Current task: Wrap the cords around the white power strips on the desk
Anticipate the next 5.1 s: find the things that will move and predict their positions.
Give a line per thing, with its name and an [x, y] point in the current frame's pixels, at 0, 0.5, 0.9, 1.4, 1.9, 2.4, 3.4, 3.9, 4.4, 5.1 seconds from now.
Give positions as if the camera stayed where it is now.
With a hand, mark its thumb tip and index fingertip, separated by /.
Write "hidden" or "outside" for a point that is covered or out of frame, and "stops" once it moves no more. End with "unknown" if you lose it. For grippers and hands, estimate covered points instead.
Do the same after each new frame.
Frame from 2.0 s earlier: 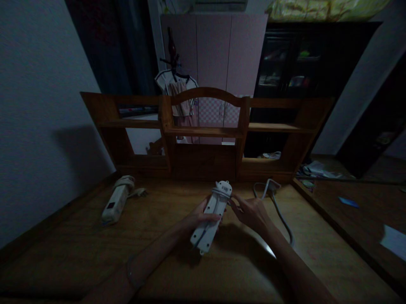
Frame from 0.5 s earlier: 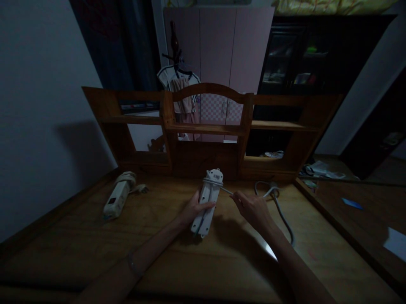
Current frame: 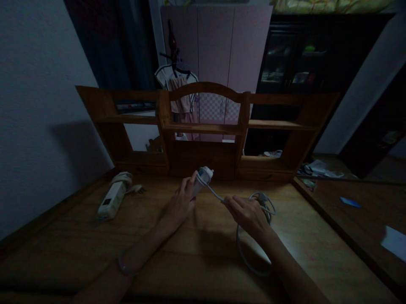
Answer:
white power strip with grey cord: [199, 183] [210, 201] [220, 218] [222, 223] [221, 221] [221, 210] [196, 181] [207, 203] [228, 230] [196, 191]
left hand: [193, 196]/[195, 173] [201, 210]/[218, 191] [215, 219]/[226, 210] [213, 224]/[227, 212] [212, 222]/[225, 216] [211, 215]/[220, 202] [200, 192]/[191, 173] [200, 208]/[217, 194] [220, 227]/[231, 217] [202, 189]/[196, 180]
right hand: [228, 205]/[228, 207] [230, 206]/[228, 202] [231, 206]/[228, 200] [230, 207]/[223, 206] [229, 204]/[225, 208] [230, 200]/[225, 200] [222, 210]/[220, 209] [226, 208]/[229, 204] [230, 204]/[239, 205] [224, 200]/[222, 203]

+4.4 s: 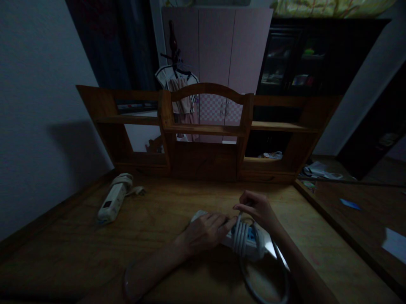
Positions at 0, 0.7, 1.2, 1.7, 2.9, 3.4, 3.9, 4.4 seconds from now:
white power strip with grey cord: [233, 235] [199, 194] [206, 206] [208, 212] [203, 202] [207, 198] [217, 198] [221, 201]
left hand: [224, 231]/[236, 221] [206, 191]/[199, 182] [214, 201]/[212, 196] [217, 207]/[216, 200] [211, 197]/[206, 191] [213, 202]/[202, 186] [219, 210]/[213, 193] [220, 212]/[216, 195]
right hand: [235, 207]/[243, 208] [227, 203]/[225, 206] [231, 208]/[233, 210] [231, 208]/[233, 205] [227, 211]/[229, 214] [228, 212]/[229, 211] [225, 213]/[234, 218] [228, 211]/[235, 216]

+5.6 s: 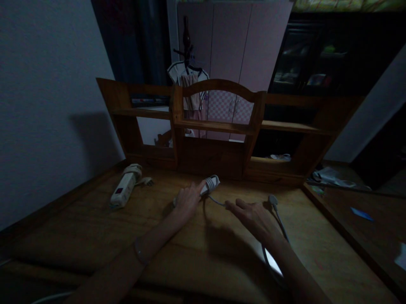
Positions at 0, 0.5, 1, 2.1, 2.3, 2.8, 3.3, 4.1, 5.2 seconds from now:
white power strip with grey cord: [204, 188] [230, 216] [228, 207] [211, 185] [216, 195] [232, 222] [226, 205] [206, 194] [229, 224]
left hand: [199, 196]/[205, 182] [220, 215]/[232, 211] [221, 215]/[225, 197] [208, 196]/[207, 177] [211, 204]/[216, 185] [227, 224]/[227, 214] [222, 215]/[223, 195] [212, 188]/[213, 192] [231, 234]/[228, 218]
right hand: [240, 211]/[228, 206] [245, 203]/[243, 202] [239, 204]/[235, 208] [232, 214]/[226, 209] [234, 217]/[225, 209] [242, 202]/[238, 197] [242, 203]/[239, 206] [238, 202]/[240, 202] [235, 219]/[241, 223]

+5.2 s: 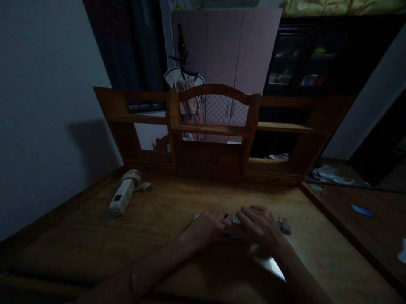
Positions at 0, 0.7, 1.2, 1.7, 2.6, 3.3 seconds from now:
white power strip with grey cord: [228, 226] [239, 237] [225, 203] [210, 203] [219, 213] [224, 215]
left hand: [230, 237]/[228, 221] [227, 232]/[235, 220] [230, 219]/[221, 199] [214, 193]/[216, 201] unknown
right hand: [233, 221]/[240, 225] [237, 203]/[244, 220] [236, 205]/[236, 210] [234, 203]/[232, 202] [227, 214]/[222, 201] [231, 204]/[229, 193]

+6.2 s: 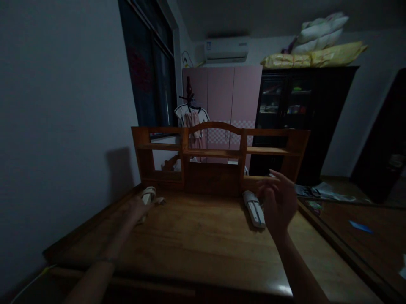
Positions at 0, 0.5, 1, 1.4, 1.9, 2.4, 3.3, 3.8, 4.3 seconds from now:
cream power strip with cream cord: [146, 202] [177, 198] [208, 193] [214, 196] [212, 203] [214, 207] [219, 208] stops

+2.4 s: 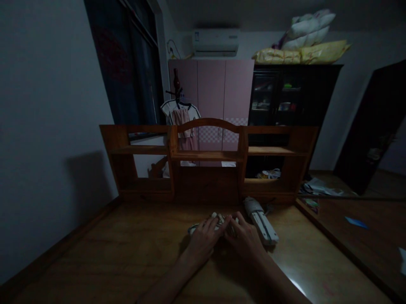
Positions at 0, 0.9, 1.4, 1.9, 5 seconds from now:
cream power strip with cream cord: [213, 226] [220, 227] [219, 226] [219, 227] [201, 215]
left hand: [209, 243]/[229, 219] [208, 240]/[222, 212] [210, 239]/[219, 222] [211, 239]/[218, 222] unknown
right hand: [230, 230]/[227, 220] [232, 229]/[228, 219] [234, 225]/[228, 214] [233, 223]/[232, 223] [242, 216]/[237, 217]

